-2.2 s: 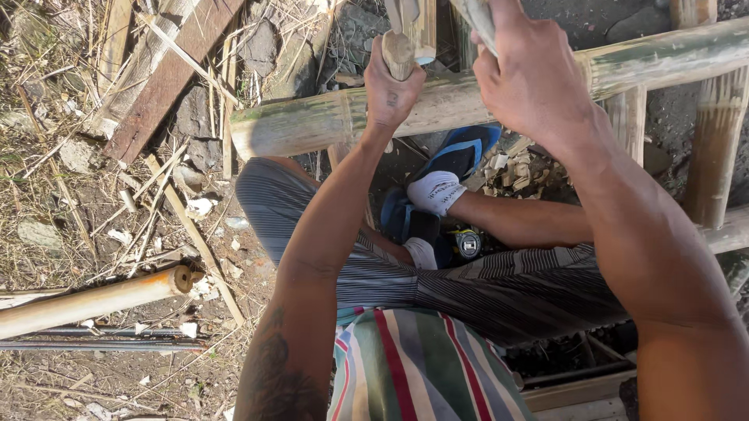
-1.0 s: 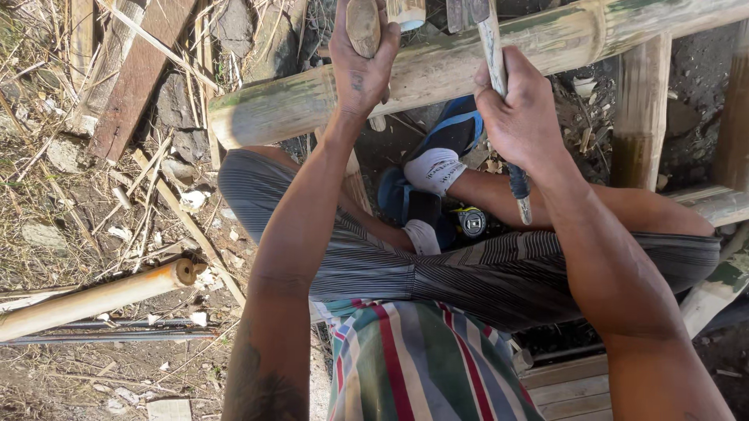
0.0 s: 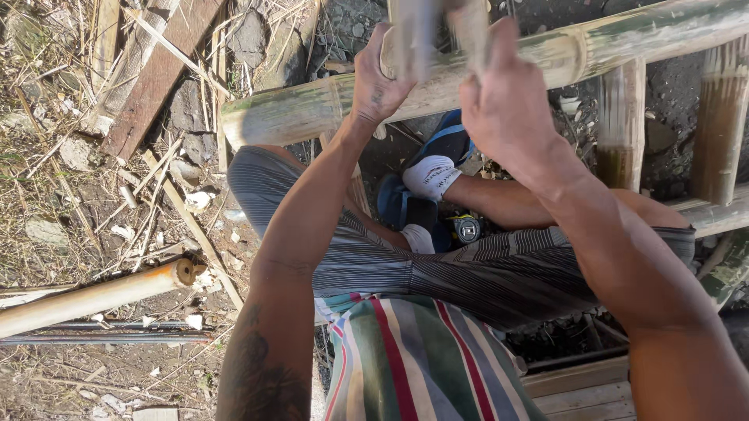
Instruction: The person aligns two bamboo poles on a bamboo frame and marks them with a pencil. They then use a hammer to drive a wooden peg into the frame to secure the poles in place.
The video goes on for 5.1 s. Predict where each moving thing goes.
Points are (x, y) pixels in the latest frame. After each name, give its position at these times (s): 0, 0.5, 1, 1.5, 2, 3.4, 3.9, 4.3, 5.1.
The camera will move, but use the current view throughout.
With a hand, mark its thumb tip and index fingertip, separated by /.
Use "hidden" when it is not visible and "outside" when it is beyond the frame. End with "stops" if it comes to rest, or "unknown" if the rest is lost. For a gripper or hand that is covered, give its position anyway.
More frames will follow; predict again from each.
claw hammer: (466, 29) (626, 17) (484, 25) (443, 94) (464, 92) (508, 88) outside outside outside
chisel with wooden handle: (390, 56) (393, 60) (394, 71) (392, 72) (364, 55) (364, 33) (359, 16) (364, 25) (381, 22)
left hand: (411, 68)/(401, 44) (412, 73)/(404, 49) (411, 85)/(405, 58) (416, 73)/(396, 48) (368, 41)/(351, 28) (382, 10)/(376, 7) (375, 14)/outside (380, 18)/outside (396, 29)/(396, 7)
right hand: (480, 70)/(502, 37) (503, 47)/(533, 5) (490, 81)/(501, 66) (452, 122)/(459, 109) (456, 125)/(456, 117) outside outside outside outside

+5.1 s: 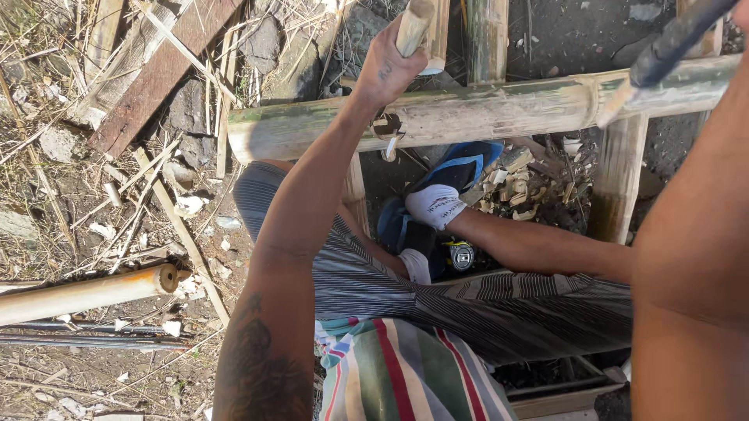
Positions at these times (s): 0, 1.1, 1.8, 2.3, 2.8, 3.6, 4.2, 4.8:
claw hammer: (673, 44) (481, 105) (510, 57) (508, 116) (500, 107) (488, 95) (464, 60) (413, 69)
chisel with wooden handle: (407, 41) (428, 60) (398, 49) (393, 51) (388, 58) (395, 54) (376, 62) (378, 78)
left hand: (422, 50)/(424, 28) (456, 71)/(449, 27) (415, 57)/(412, 22) (408, 62)/(407, 32) (406, 66)/(403, 33) (423, 67)/(405, 26) (406, 66)/(387, 35) (401, 73)/(384, 51)
right hand: (535, 4)/outside (467, 124)/(469, 120) (506, 61)/(512, 43) (483, 65)/(494, 48) unknown

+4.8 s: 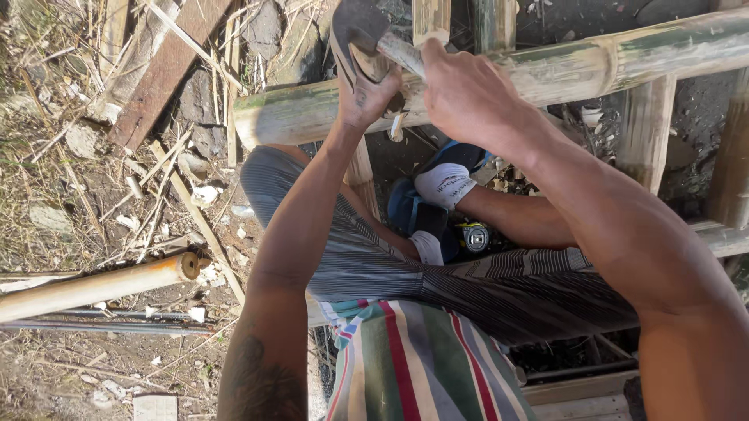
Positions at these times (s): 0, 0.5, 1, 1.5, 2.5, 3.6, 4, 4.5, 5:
claw hammer: (404, 55) (402, 70) (458, 88) (477, 87) (373, 57) (401, 93) (407, 101) (495, 93) (505, 84)
chisel with wooden handle: (374, 68) (370, 70) (395, 69) (353, 72) (358, 77) (366, 96) (371, 103) (400, 94) (392, 47)
left hand: (398, 61)/(379, 39) (400, 73)/(378, 47) (420, 78)/(405, 44) (373, 56)/(352, 50) (379, 67)/(363, 63) (399, 92)/(384, 75) (401, 92)/(389, 82) (414, 112)/(412, 81) (416, 68)/(394, 20)
right hand: (436, 84)/(440, 63) (434, 80)/(441, 42) (454, 107)/(464, 103) (469, 102)/(466, 95) (408, 80)/(406, 50) (430, 109)/(432, 87) (432, 111)/(435, 88) (487, 117)/(489, 113) (487, 117)/(489, 110)

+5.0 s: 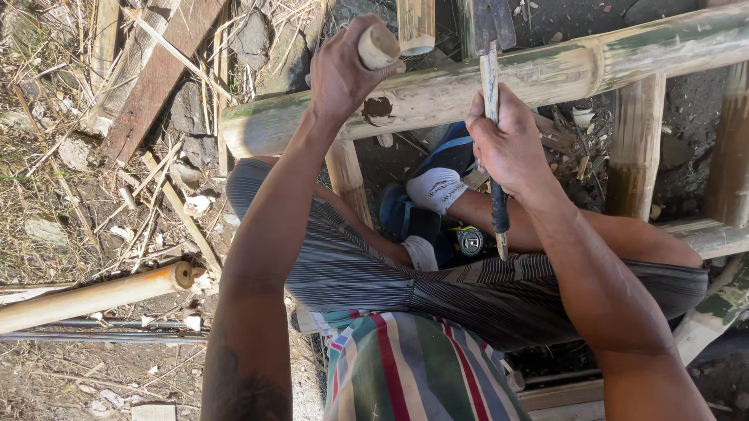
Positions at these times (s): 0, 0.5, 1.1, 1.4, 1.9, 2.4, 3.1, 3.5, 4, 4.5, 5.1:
claw hammer: (490, 88) (501, 86) (483, 70) (470, 71) (488, 37) (487, 36) (464, 87) (457, 109) (461, 79) (428, 56) (397, 100)
chisel with wooden handle: (377, 51) (391, 46) (394, 61) (390, 62) (385, 64) (377, 83) (354, 94) (299, 43) (322, 81) (333, 75) (365, 112)
left hand: (402, 72)/(377, 24) (416, 49)/(398, 7) (418, 61)/(407, 35) (421, 70)/(410, 47) (407, 70)/(403, 54) (403, 85)/(395, 70) (388, 93)/(350, 78) (291, 38)/(287, 20) (331, 54)/(320, 54) (380, 75)/(359, 52) (394, 102)/(381, 89)
right hand: (474, 122)/(475, 115) (481, 117)/(481, 106) (477, 99)/(489, 84) (480, 110)/(490, 87) (479, 75)/(483, 53) (471, 73)/(479, 28) (466, 116)/(463, 106) (452, 124)/(454, 120) (454, 98)/(455, 93) (436, 79)/(439, 62) (428, 116)/(430, 99)

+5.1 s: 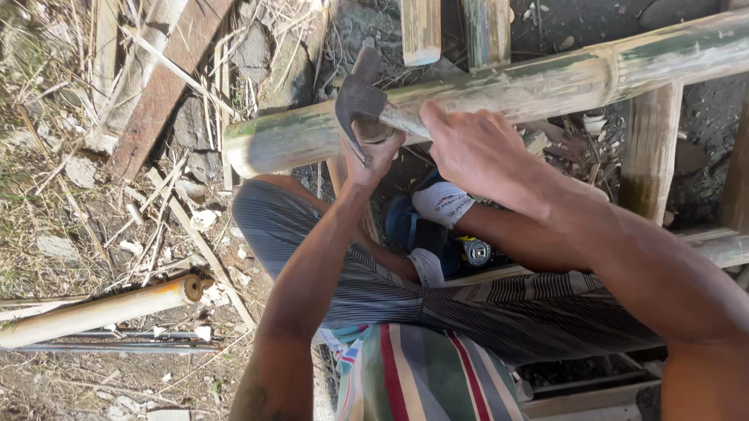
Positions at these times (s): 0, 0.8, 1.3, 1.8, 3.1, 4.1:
claw hammer: (404, 122) (450, 137) (462, 121) (478, 58) (405, 142) (492, 225)
chisel with wooden handle: (372, 130) (354, 116) (334, 101) (334, 90) (372, 142) (407, 178)
left hand: (401, 119)/(388, 106) (390, 119)/(375, 110) (350, 94)/(328, 80) (361, 75)/(350, 77) (402, 120)/(372, 84) (420, 210)/(440, 188)
right hand: (437, 137)/(439, 119) (459, 157)/(464, 138) (463, 148)/(469, 123) (468, 83)/(476, 63) (428, 157)/(431, 134) (485, 242)/(506, 222)

